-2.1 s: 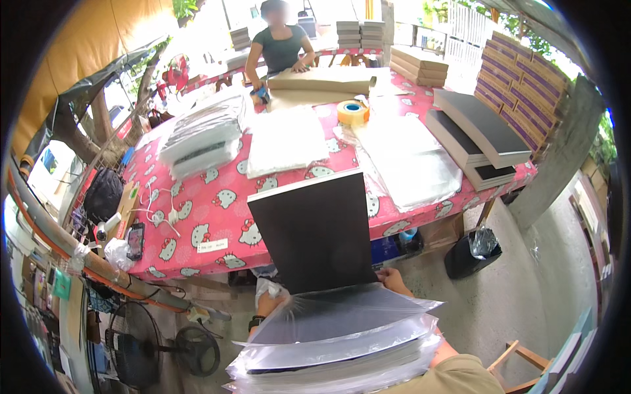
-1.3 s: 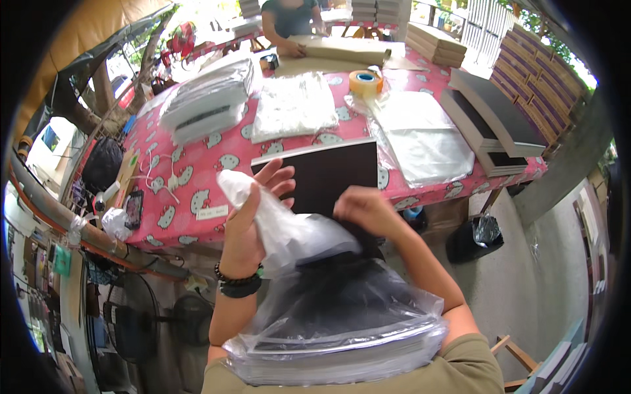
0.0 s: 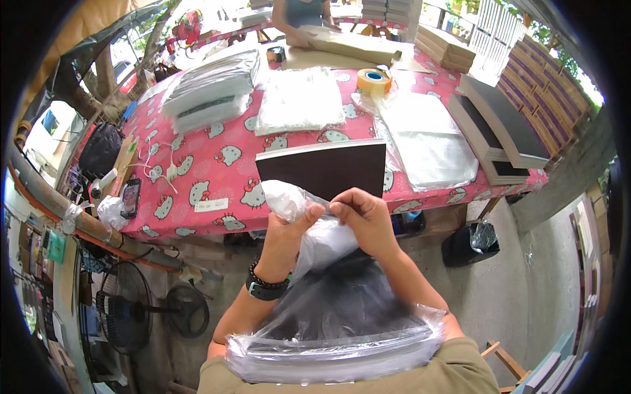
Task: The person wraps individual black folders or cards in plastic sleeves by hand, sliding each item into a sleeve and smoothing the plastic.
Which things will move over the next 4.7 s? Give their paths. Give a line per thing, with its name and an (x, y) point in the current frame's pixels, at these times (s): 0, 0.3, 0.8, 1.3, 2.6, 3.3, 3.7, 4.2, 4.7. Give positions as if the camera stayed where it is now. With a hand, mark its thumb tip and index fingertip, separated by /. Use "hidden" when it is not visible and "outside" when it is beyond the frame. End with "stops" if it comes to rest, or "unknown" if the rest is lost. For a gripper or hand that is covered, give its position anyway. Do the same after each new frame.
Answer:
bunch of clear plastic sleeves: (314, 229) (311, 234) (317, 237) (316, 239) (221, 252) (237, 249) (232, 252) (228, 273) (257, 226)
clear plastic sleeve: hidden hidden hidden (335, 238) (342, 230) (307, 269) (363, 242) (346, 259) (326, 179)
left hand: (317, 209)/(316, 203) (311, 214)/(316, 213) (319, 218)/(318, 207) (307, 209)/(312, 215) (178, 232)/(180, 227) (224, 220)/(243, 223) (230, 250)/(254, 249) (240, 297)/(263, 278) (251, 183)/(243, 153)
right hand: (332, 207)/(334, 207) (332, 204)/(334, 211) (335, 212)/(337, 213) (334, 207)/(336, 209) (446, 162)/(440, 160) (385, 299)/(370, 294) (446, 223)/(418, 210) (453, 222)/(425, 220) (396, 172)/(394, 157)

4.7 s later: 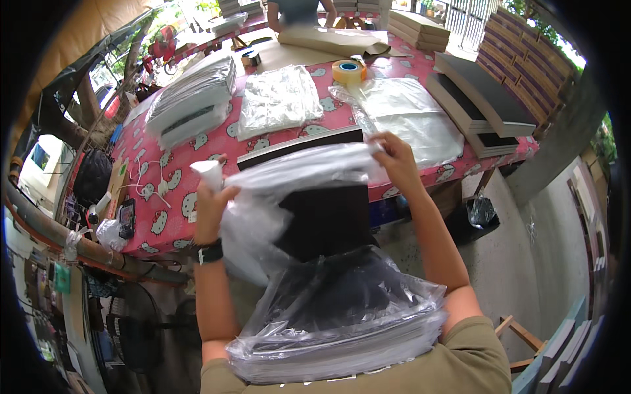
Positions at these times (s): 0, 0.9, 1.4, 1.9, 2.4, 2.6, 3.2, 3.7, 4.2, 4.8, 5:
bunch of clear plastic sleeves: (246, 227) (245, 262) (249, 262) (262, 267) (240, 269) (192, 268) (268, 259) (261, 269) (254, 268) (249, 254) (212, 232)
black-and-white card: (317, 207) (319, 232) (318, 234) (335, 299) (325, 285) (336, 299) (331, 289) (329, 289) (313, 292) stops
clear plastic sleeve: (306, 172) (316, 218) (298, 231) (325, 295) (330, 294) (330, 289) (322, 288) (324, 292) (310, 294) stops
left hand: (235, 186)/(224, 159) (227, 225)/(229, 223) (265, 261)/(261, 260) (273, 274)/(273, 272) (215, 249)/(217, 245) (154, 256)/(150, 251) (277, 265)/(276, 274) (281, 259)/(276, 262) (267, 265)/(267, 266) (256, 255)/(255, 251) (210, 221)/(215, 205)
right hand: (375, 155)/(370, 141) (380, 193)/(369, 187) (380, 233)/(376, 226) (372, 246)/(371, 245) (392, 258)/(373, 263) (373, 253)/(374, 254) (369, 235)/(367, 240) (371, 233)/(372, 233) (384, 232)/(385, 226) (368, 217)/(375, 196) (358, 199)/(355, 187)

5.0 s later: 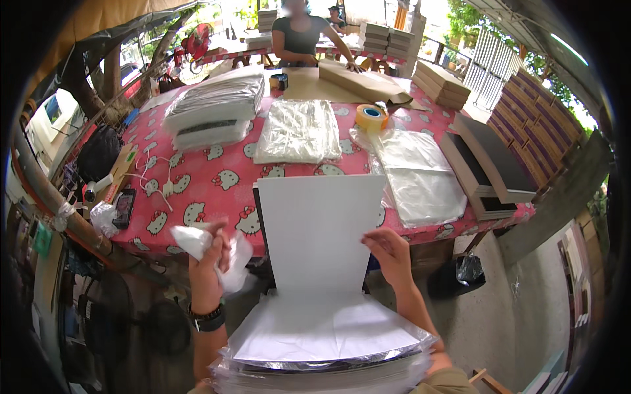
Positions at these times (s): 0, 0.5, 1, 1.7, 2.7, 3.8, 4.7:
bunch of clear plastic sleeves: (219, 251) (293, 249) (294, 252) (303, 257) (292, 258) (287, 259) (265, 292)
clear plastic sleeve: hidden hidden hidden hidden (327, 266) (314, 276) (352, 295)
left hand: (220, 240)/(227, 224) (298, 226)/(308, 211) (309, 245)/(302, 221) (321, 253)/(322, 232) (307, 248)/(296, 229) (270, 244)/(273, 229) (273, 293)/(280, 299)
right hand: (366, 247)/(365, 234) (329, 226)/(328, 221) (320, 237)/(321, 234) (330, 229)/(332, 238) (318, 248)/(318, 241) (327, 259)/(316, 249) (320, 292)/(325, 284)

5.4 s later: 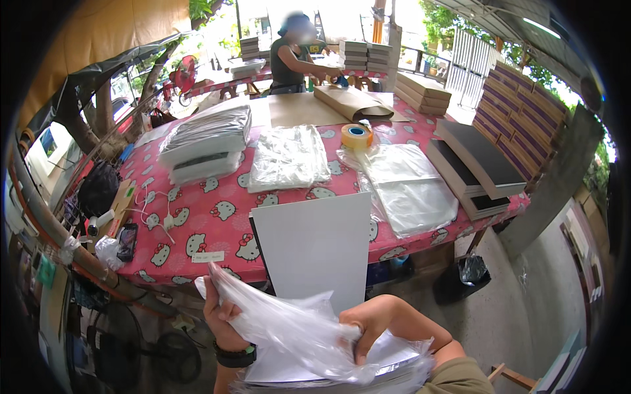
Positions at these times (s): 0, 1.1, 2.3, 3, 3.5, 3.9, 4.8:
bunch of clear plastic sleeves: (246, 310) (256, 291) (266, 308) hidden hidden (262, 337) (230, 338)
stack of bare black-and-white cards: (313, 248) (313, 248) (313, 248) (315, 253) (360, 244) (493, 245) (321, 276)
stack of plastic-sleeved cards: (345, 384) (345, 384) (345, 384) (333, 369) (326, 347) (313, 263) (303, 250)
black-and-white card: (313, 248) (313, 248) (327, 348) (328, 343) (333, 330) (319, 282) hidden
black-and-white card: hidden hidden (310, 252) (314, 255) (363, 251) (494, 245) (321, 278)
clear plastic sleeve: (291, 330) (313, 245) (326, 350) (327, 345) (333, 332) (319, 280) hidden
left hand: (205, 284)/(226, 287) (222, 250)/(224, 231) (275, 315)/(275, 313) (257, 349)/(260, 328) (269, 342)/(274, 337) (282, 302)/(274, 289) (195, 329)/(188, 322)
right hand: (357, 364)/(349, 358) (389, 244)/(378, 233) (365, 294)/(366, 292) (361, 237)/(367, 223) (411, 248)/(420, 231) (538, 274)/(543, 267) (364, 252)/(372, 243)

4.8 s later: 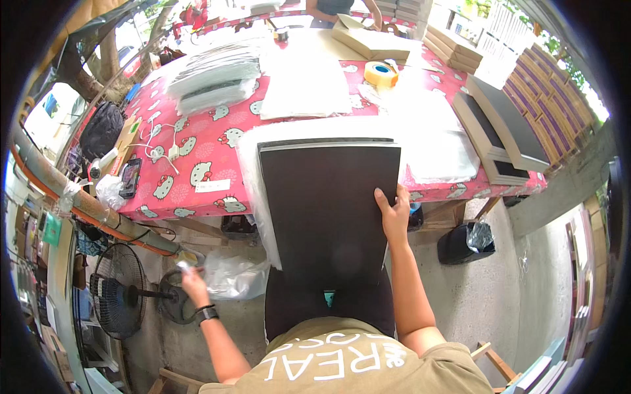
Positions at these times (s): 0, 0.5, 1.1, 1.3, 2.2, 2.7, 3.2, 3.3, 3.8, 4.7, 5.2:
bunch of clear plastic sleeves: (232, 276) (277, 251) (326, 264) (326, 265) (322, 266) (324, 271) (248, 261) (211, 259) (275, 271) (248, 263) (272, 238)
stack of bare black-and-white cards: (330, 212) (325, 195) stops
black-and-white card: (330, 215) (324, 196) (324, 196) (324, 196) (324, 196) (324, 196) (324, 196) (324, 196) (324, 196) (324, 196) (333, 164)
clear plastic sleeve: hidden hidden hidden hidden hidden (311, 228) (428, 228) (430, 208) (340, 246) (371, 242) (355, 192)
left hand: (196, 267)/(189, 260) (288, 222)/(306, 193) (318, 229)/(323, 227) (318, 229)/(321, 227) (305, 226)/(313, 233) (294, 231)/(307, 232) (159, 262)/(161, 255) (131, 261)/(132, 251) (249, 246)/(262, 255) (240, 261)/(264, 236) (256, 176)/(258, 151)
right hand: (378, 191)/(387, 182) (307, 263)/(311, 240) (331, 232)/(335, 230) (331, 235)/(337, 235) (327, 233)/(333, 238) (343, 220)/(340, 227) (516, 203)/(508, 205) (501, 193)/(487, 198) (347, 299)/(342, 291) (440, 236)/(429, 244) (403, 175)/(404, 147)

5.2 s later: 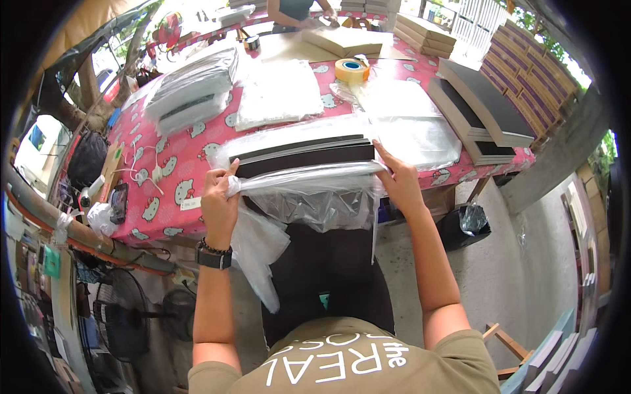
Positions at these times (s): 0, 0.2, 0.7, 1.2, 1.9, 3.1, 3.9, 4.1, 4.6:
bunch of clear plastic sleeves: (256, 246) (249, 258) (197, 245) (259, 305) (239, 281) (280, 256) (282, 252) (278, 253) (266, 274)
black-and-white card: (306, 167) (308, 190) (324, 232) (310, 255) (314, 358) stops
clear plastic sleeve: (311, 195) (311, 228) (344, 265) (309, 262) (304, 360) stops
clear plastic sleeve: hidden hidden hidden hidden hidden hidden (298, 232) (295, 233) (303, 247)
left hand: (234, 187)/(234, 163) (223, 205)/(223, 183) (192, 231)/(201, 217) (248, 296)/(251, 291) (223, 267)/(221, 262) (285, 229)/(285, 223) (278, 237)/(289, 228) (272, 229)/(282, 227) (250, 242)/(255, 235)
right hand: (381, 169)/(379, 141) (388, 183)/(390, 156) (404, 192)/(400, 187) (389, 265)/(386, 264) (386, 284)/(373, 281) (304, 223)/(304, 221) (311, 208)/(314, 214) (310, 208)/(315, 215) (362, 213)/(352, 220)

